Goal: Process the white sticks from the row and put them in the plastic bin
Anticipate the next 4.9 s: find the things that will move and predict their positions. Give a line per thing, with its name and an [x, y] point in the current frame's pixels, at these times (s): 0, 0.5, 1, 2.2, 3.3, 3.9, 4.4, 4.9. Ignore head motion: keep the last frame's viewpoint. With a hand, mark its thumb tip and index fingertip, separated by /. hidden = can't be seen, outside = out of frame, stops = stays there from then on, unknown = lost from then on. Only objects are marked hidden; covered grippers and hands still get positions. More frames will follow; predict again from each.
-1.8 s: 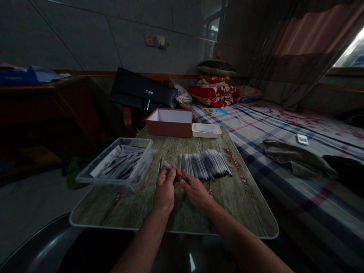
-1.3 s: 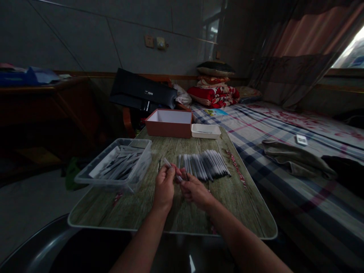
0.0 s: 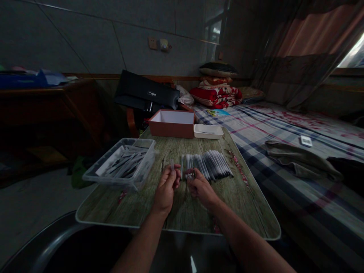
white translucent pen: [173, 169] [181, 181] [183, 181] [186, 185] hidden hidden hidden hidden
white translucent pen: hidden hidden hidden [181, 167] [181, 167] [181, 164] [180, 176] [178, 173]
left hand: [177, 171]/[179, 168] [185, 176]/[186, 172] [185, 178]/[185, 173] [196, 188]/[196, 183] [139, 152]/[142, 140] [182, 172]/[182, 166] [181, 181]/[186, 178] [182, 174]/[185, 175]
right hand: [188, 180]/[188, 174] [187, 176]/[187, 173] [191, 177]/[189, 178] [186, 178]/[182, 174] [194, 174]/[191, 171] [195, 174]/[191, 171] [192, 176]/[195, 158] [183, 181]/[176, 176]

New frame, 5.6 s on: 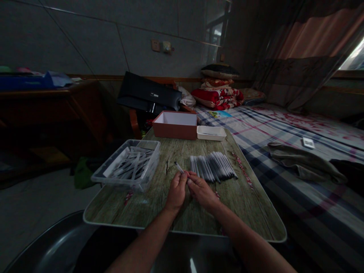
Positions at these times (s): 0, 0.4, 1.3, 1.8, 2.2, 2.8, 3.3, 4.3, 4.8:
white translucent pen: [182, 172] [182, 172] [183, 193] [182, 175] [181, 175] [181, 175] [180, 174] [182, 167] [180, 165]
left hand: [188, 172]/[190, 177] [188, 173]/[190, 177] [192, 184]/[192, 179] [188, 174]/[190, 174] [185, 172]/[187, 173] [185, 172]/[186, 174] [184, 170]/[185, 173] [185, 166]/[186, 166] [181, 162]/[182, 163]
right hand: [187, 179]/[180, 179] [187, 180]/[181, 180] [198, 172]/[199, 182] [199, 171]/[199, 183] [194, 176]/[195, 181] [195, 174]/[198, 183] [194, 176]/[196, 179] [193, 172]/[196, 173] [195, 175]/[200, 174]

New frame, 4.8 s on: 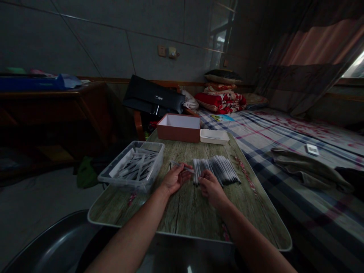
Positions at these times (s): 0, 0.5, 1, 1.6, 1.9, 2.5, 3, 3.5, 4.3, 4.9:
white translucent pen: [184, 168] [181, 167] [181, 164] [183, 172] [185, 173] [186, 169] [179, 161] [137, 137] hidden hidden
left hand: [185, 165]/[185, 166] [181, 163]/[184, 163] [184, 170]/[187, 162] [184, 167]/[186, 163] [186, 166]/[190, 165] [187, 167]/[188, 165] [186, 166]/[185, 164] [141, 145]/[144, 141] [186, 176]/[191, 174] [189, 181]/[194, 179]
right hand: [199, 178]/[203, 177] [196, 185]/[200, 189] [198, 183]/[200, 188] [203, 170]/[203, 170] [197, 154]/[192, 159] [209, 155]/[204, 157] [206, 175]/[201, 174] [197, 187]/[194, 181] [200, 183]/[202, 181] [200, 180]/[202, 178]

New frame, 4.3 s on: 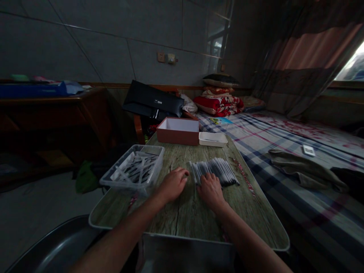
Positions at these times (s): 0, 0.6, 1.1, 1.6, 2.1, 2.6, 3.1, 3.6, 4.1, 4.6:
white translucent pen: hidden hidden [188, 173] [191, 176] [188, 169] [192, 165] [185, 160] [185, 161] [185, 161] [182, 161]
left hand: [185, 178]/[190, 176] [189, 183]/[194, 181] [186, 184]/[193, 177] [190, 176]/[194, 175] [193, 170]/[196, 173] [198, 168]/[201, 171] [190, 163]/[191, 165] [191, 163]/[192, 167] [190, 162]/[191, 166] [185, 159]/[186, 162]
right hand: [200, 185]/[201, 183] [199, 182]/[202, 180] [196, 184]/[194, 183] [199, 175]/[196, 176] [192, 177]/[191, 175] [195, 174]/[194, 179] [189, 168]/[188, 171] [190, 169]/[191, 173] [189, 169]/[193, 174] [189, 169]/[187, 172]

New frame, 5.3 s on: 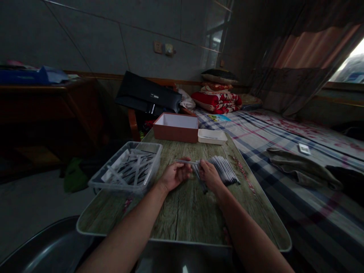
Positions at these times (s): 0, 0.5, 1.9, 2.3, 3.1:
white translucent pen: [186, 162] [183, 162] [183, 162] [183, 163] [176, 160]
left hand: [186, 165]/[189, 160] [185, 159]/[187, 161] [185, 159]/[186, 161] [184, 159]/[186, 161] [179, 157]/[180, 160]

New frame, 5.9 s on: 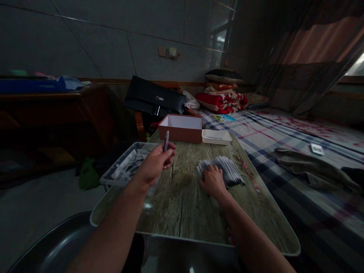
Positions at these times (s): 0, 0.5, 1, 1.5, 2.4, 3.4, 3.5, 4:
white translucent pen: [166, 143] [144, 164] hidden hidden hidden hidden hidden hidden
white translucent pen: hidden [199, 164] [209, 163] [189, 163] [193, 161] [187, 163] [187, 166] [188, 168]
left hand: [174, 152]/[175, 149] [145, 153]/[150, 150] [200, 161]/[200, 159] [191, 160]/[191, 159] [198, 164]/[199, 166] [189, 160]/[189, 158] [190, 162]/[189, 158] [191, 167]/[195, 165]
right hand: [200, 179]/[204, 179] [202, 170]/[203, 172] [208, 161]/[207, 166] [203, 166]/[201, 165] [197, 171]/[195, 170] unknown

